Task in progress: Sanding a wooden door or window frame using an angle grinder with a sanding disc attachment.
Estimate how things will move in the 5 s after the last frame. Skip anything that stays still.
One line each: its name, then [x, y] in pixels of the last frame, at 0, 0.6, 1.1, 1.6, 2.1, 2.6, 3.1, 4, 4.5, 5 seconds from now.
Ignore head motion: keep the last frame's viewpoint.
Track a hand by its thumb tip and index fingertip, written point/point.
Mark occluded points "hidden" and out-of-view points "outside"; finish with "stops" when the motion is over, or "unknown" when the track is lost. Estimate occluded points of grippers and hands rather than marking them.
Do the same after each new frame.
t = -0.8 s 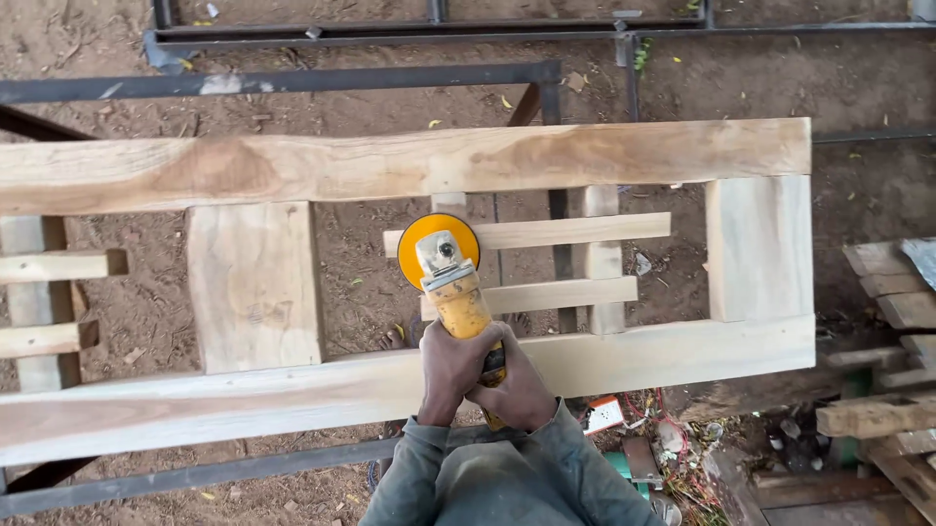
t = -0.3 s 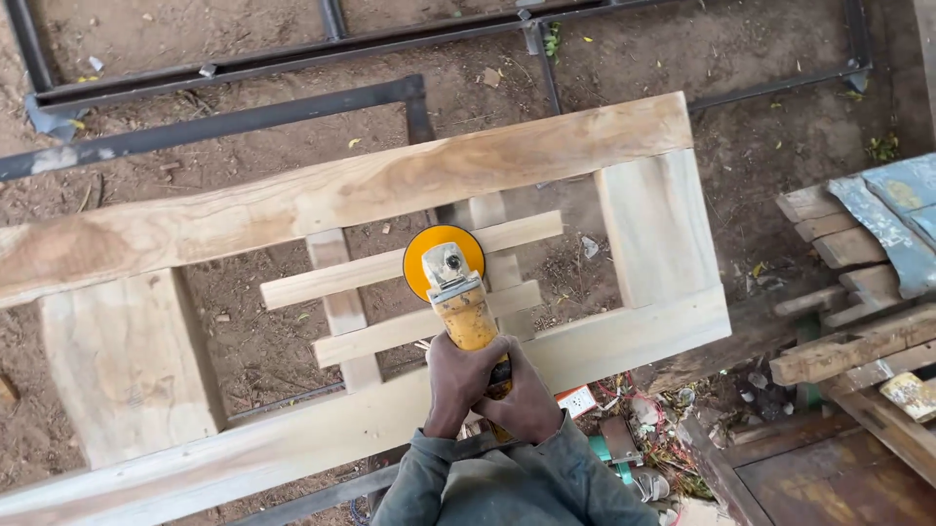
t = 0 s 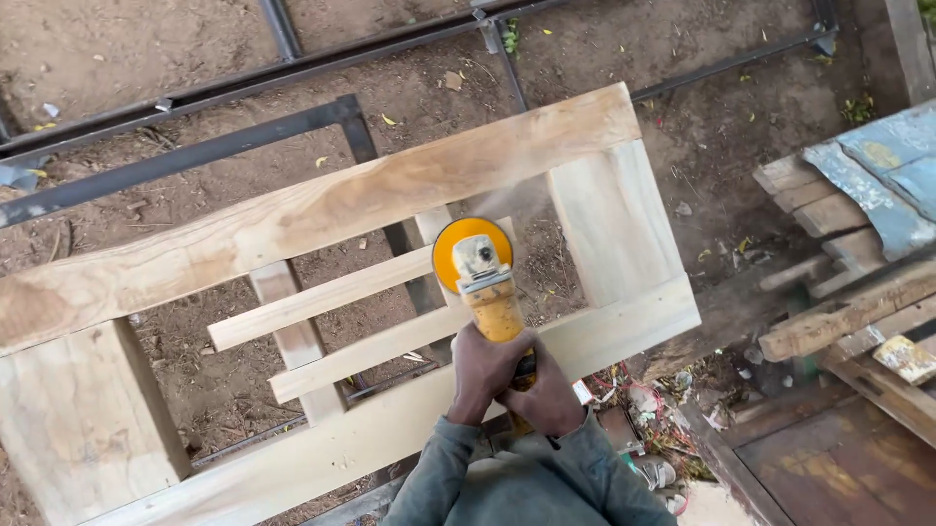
yellow angle grinder with sanding disc: [490, 300] [564, 268] [543, 278] [469, 315] [268, 389] [301, 368] [381, 339] [603, 249] [510, 269] [505, 277]
left hand: [531, 332]/[515, 329] [601, 309]/[570, 296] [583, 318]/[555, 313] [513, 359]/[493, 354] [327, 402]/[321, 403] [352, 392]/[344, 390] [430, 366]/[423, 364] [640, 294]/[609, 282] [549, 310]/[520, 303] [542, 319]/[517, 314]
right hand: [494, 393]/[507, 348] [553, 358]/[564, 322] [531, 367]/[541, 329] [471, 414]/[481, 365] [304, 495]/[319, 418] [326, 473]/[346, 405] [398, 442]/[422, 375] [584, 344]/[604, 304] [497, 365]/[515, 322] [490, 373]/[505, 325]

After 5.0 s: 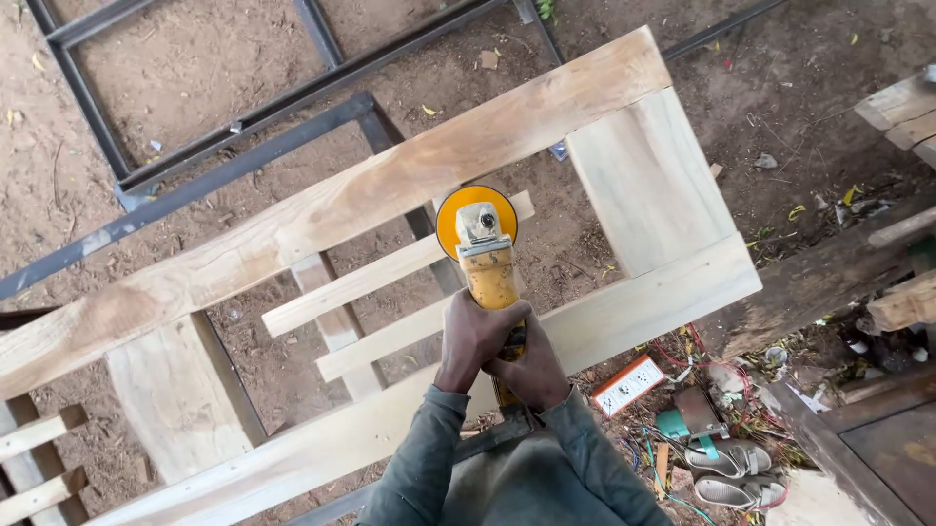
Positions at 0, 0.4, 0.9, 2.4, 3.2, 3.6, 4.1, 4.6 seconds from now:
yellow angle grinder with sanding disc: [487, 267] [422, 310] [354, 366] [342, 359] [520, 262] [539, 251] [513, 244] [503, 251]
left hand: [522, 306]/[503, 302] [460, 349]/[450, 345] [401, 391]/[397, 386] [380, 383]/[381, 376] [553, 298]/[540, 290] [578, 291]/[554, 279] [555, 284]/[534, 280] [540, 290]/[522, 289]
right hand: [478, 360]/[496, 313] [422, 407]/[439, 355] [379, 461]/[397, 397] [377, 448]/[381, 390] [523, 358]/[538, 317] [533, 348]/[549, 307] [508, 341]/[528, 294] [490, 348]/[510, 300]

